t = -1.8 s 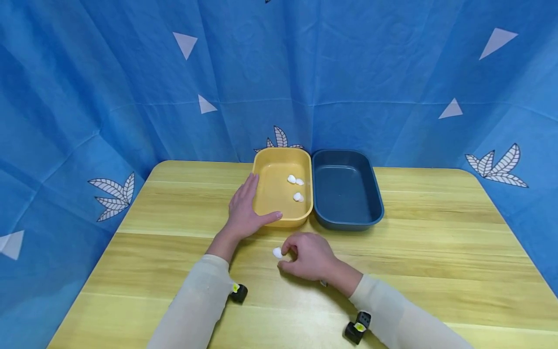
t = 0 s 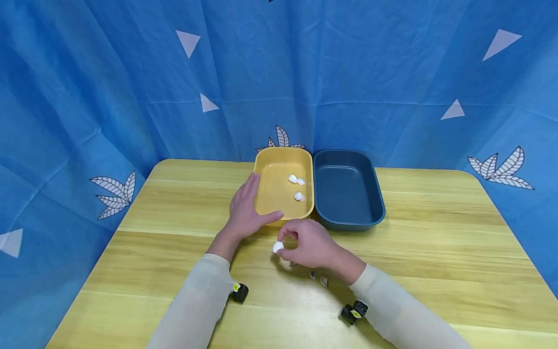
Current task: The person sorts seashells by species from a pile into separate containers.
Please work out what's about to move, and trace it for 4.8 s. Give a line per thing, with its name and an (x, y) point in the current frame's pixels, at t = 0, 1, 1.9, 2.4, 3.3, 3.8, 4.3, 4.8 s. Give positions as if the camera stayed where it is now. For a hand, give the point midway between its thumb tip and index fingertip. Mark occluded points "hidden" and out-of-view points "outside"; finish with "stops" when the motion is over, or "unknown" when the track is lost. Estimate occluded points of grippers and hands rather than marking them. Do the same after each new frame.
white clam shell: (278, 247) (287, 173) (287, 172) (292, 177) (303, 185) stops
right hand: (280, 247) (291, 173) (291, 172) (291, 173) (314, 181) (315, 208) (311, 233) (314, 242)

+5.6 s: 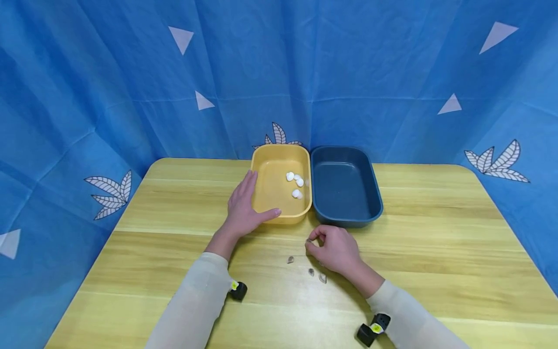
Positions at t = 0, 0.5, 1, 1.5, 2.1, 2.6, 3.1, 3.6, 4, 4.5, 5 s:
small brownish conch shell: (310, 240) (309, 244) (314, 234) (323, 201) (324, 174) (325, 174) (327, 178) (328, 183) stops
right hand: (310, 242) (312, 245) (316, 235) (323, 203) (325, 175) (326, 174) (327, 173) (332, 178) (333, 198) (337, 228) (332, 251)

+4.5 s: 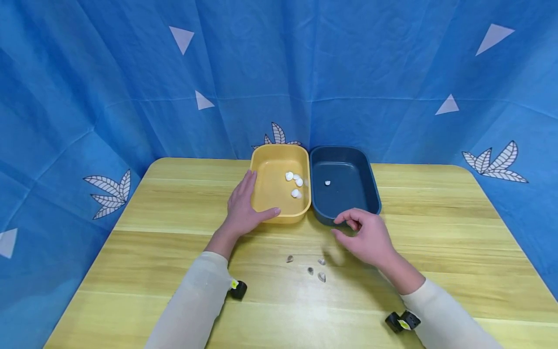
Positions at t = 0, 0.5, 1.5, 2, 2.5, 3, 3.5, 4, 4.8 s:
small pale conch shell: (322, 261) (322, 261) (321, 261) (323, 261) (322, 260) (327, 244) (332, 203) (326, 182) (321, 179)
right hand: (336, 228) (331, 251) (324, 261) (323, 260) (323, 261) (329, 245) (333, 204) (327, 183) (323, 179)

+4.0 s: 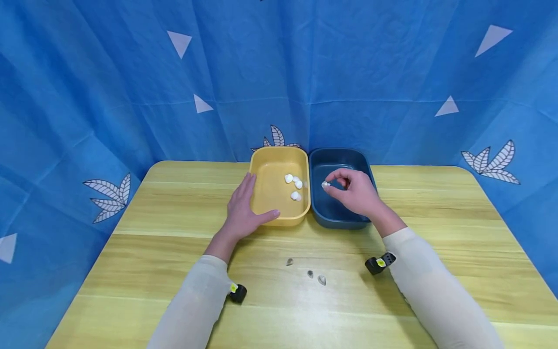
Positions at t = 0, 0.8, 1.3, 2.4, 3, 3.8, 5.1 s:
pale pointed conch shell: (322, 280) (322, 280) (322, 280) (322, 280) (322, 280) (321, 279) (330, 246)
right hand: (326, 185) (323, 181) (326, 180) (329, 235) (326, 269) (323, 279) (332, 246)

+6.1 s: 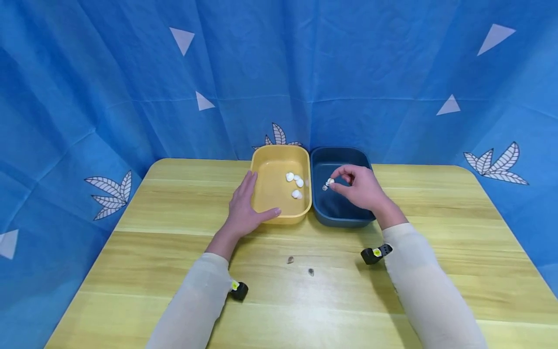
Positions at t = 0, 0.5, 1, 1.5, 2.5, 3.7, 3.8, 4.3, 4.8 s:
pale pointed conch shell: (330, 181) (328, 182) (328, 196) stops
small dark conch shell: (311, 271) (311, 271) (311, 271) (311, 271) (311, 271) (311, 272) (309, 273) (308, 274) (314, 255)
right hand: (331, 182) (329, 182) (330, 182) (334, 186) (322, 245) (312, 271) (312, 272) (310, 272) (318, 255)

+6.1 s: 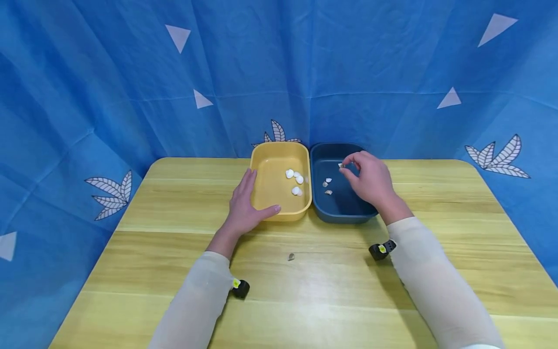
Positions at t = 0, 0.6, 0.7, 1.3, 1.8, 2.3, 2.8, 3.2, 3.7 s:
right hand: (343, 168) (342, 173) (342, 173) (342, 178) (325, 206) (306, 233) (293, 252) (291, 255) (292, 258)

